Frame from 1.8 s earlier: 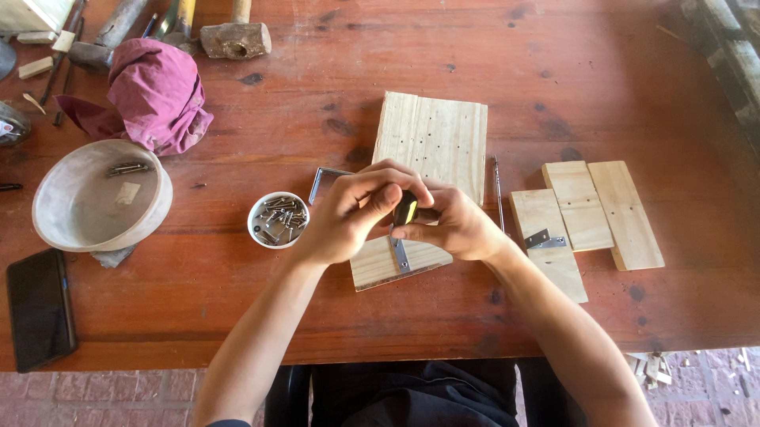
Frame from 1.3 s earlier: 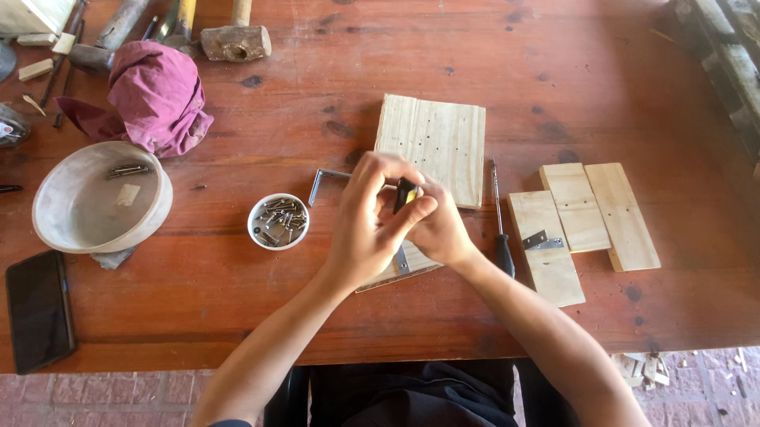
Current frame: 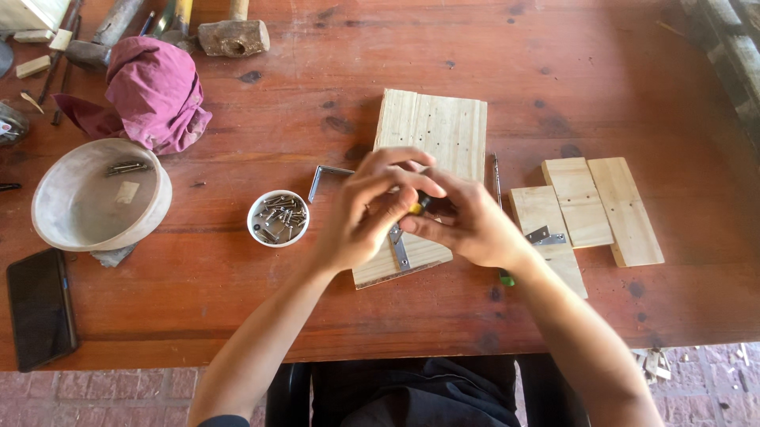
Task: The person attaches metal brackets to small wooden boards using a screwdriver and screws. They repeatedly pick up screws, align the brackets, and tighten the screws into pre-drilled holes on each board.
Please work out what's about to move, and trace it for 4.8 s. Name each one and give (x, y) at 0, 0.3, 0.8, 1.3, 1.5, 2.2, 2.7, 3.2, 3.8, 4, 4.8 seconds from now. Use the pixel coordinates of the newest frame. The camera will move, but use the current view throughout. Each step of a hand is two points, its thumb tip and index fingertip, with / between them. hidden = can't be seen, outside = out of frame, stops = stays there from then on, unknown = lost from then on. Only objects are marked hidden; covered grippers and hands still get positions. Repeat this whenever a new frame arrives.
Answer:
black and yellow screwdriver: (418, 205) (432, 223) (449, 250) (446, 229) (445, 230) (448, 251) (453, 251) (446, 245) (453, 248) stops
small wooden board with two metal brackets: (400, 253) (400, 253) (399, 244) (386, 192) (384, 194) (385, 197) (384, 197) (383, 194) (387, 195) stops
left hand: (416, 194)/(436, 190) (382, 232)/(378, 204) (389, 280)/(384, 232) (380, 227)/(365, 170) (376, 222)/(363, 182) (377, 216)/(375, 194) stops
right hand: (403, 231)/(406, 201) (423, 239)/(420, 216) (452, 266)/(443, 239) (467, 251)/(456, 223) (469, 249)/(460, 226) (460, 276)/(457, 248) (460, 277)/(466, 254) (449, 255)/(457, 243) (452, 264)/(452, 248) (455, 255)/(457, 237) (448, 245)/(445, 269)

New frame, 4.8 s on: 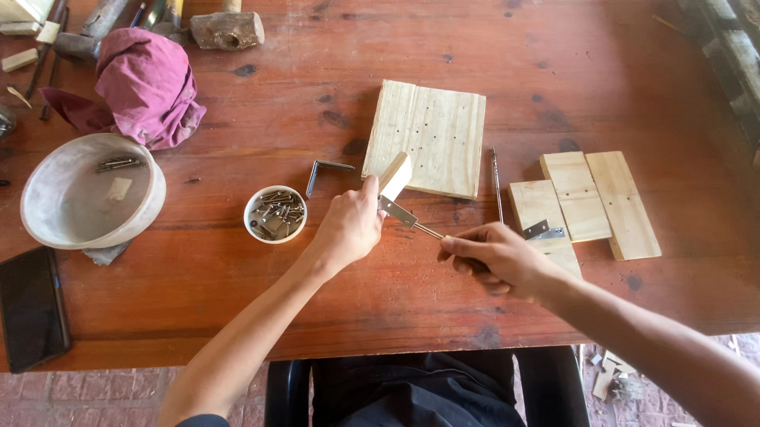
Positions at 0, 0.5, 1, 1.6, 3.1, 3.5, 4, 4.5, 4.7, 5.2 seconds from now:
black and yellow screwdriver: (454, 244) (452, 237) (444, 242) (446, 245) (438, 232) (440, 230) (473, 218) (443, 238) (424, 255) (423, 253)
small wooden board with two metal brackets: (386, 190) (386, 190) (383, 187) (383, 187) (378, 193) (378, 189) (380, 194) (378, 201) (379, 206) (392, 212)
left hand: (375, 213)/(376, 192) (378, 212)/(376, 193) (375, 211)/(372, 193) (375, 212)/(373, 193) (373, 209)/(366, 194) (372, 210)/(366, 191) (383, 209)/(374, 190) (391, 211)/(384, 184) (393, 220)/(385, 184) (407, 224)/(399, 192)
right hand: (445, 241)/(443, 266) (451, 251)/(457, 231) (439, 253)/(447, 240) (441, 262)/(446, 237) (448, 237)/(445, 226) (434, 243)/(443, 235) (472, 230)/(470, 226) (447, 264)/(443, 232) (427, 269)/(421, 240) (415, 258)/(426, 202)

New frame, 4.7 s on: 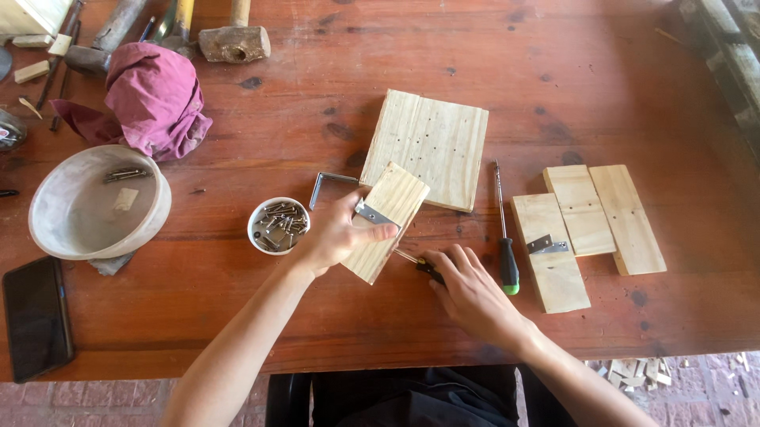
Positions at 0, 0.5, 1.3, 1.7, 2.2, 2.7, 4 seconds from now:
small wooden board with two metal brackets: (382, 222) (395, 227) (442, 209) (437, 213) (419, 217) (369, 186) (369, 184)
large square wooden panel with holes: (426, 149) (426, 149) (430, 144) (422, 161) (418, 186) stops
left hand: (396, 235)/(388, 199) (410, 239)/(403, 206) (405, 204)/(398, 175) (410, 247)/(399, 207) (406, 262)/(388, 218) (371, 227)/(343, 177) (503, 294)/(508, 275)
right hand: (430, 283)/(425, 254) (418, 273)/(429, 217) (454, 254)/(465, 196) (449, 255)/(459, 199) (434, 262)/(439, 197) (383, 227)/(393, 183) (523, 300)/(522, 287)

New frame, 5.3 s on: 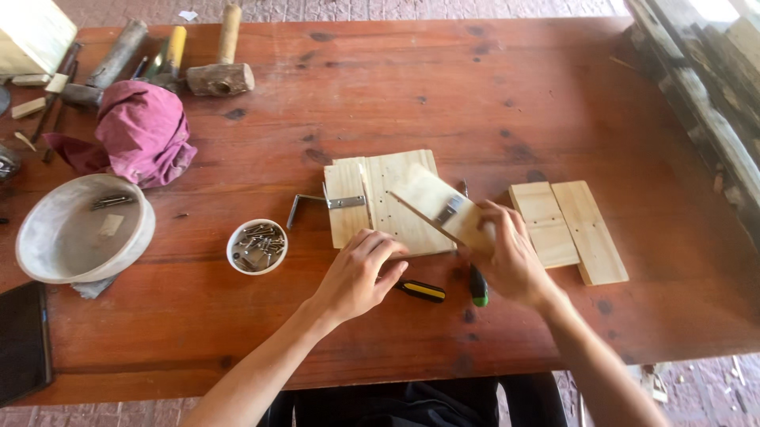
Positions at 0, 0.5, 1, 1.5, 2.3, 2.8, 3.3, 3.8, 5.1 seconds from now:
black and yellow screwdriver: (404, 286) (404, 286) (404, 286) (404, 286) (404, 286) (404, 286) (404, 286) (415, 282) (428, 256)
small wooden board with upright metal bracket: (442, 211) (383, 172) stops
small plain wooden board with two holes: (544, 223) (544, 223) (544, 223) (544, 223) (542, 245) (495, 253) (382, 314) (368, 318) (367, 295)
left hand: (401, 266)/(405, 253) (378, 234)/(380, 225) (378, 232)/(381, 223) (433, 257)/(437, 242) (521, 271)/(528, 249) (441, 277)/(443, 230) (360, 346)/(361, 283) (346, 349)/(346, 298) (290, 212)/(281, 217)
right hand: (462, 254)/(483, 229) (412, 196)/(412, 168) (410, 192)/(402, 165) (473, 260)/(474, 231) (527, 290)/(561, 284) (501, 289)/(537, 265) (405, 346)/(410, 299) (441, 301)/(435, 278) (408, 300)/(413, 276)

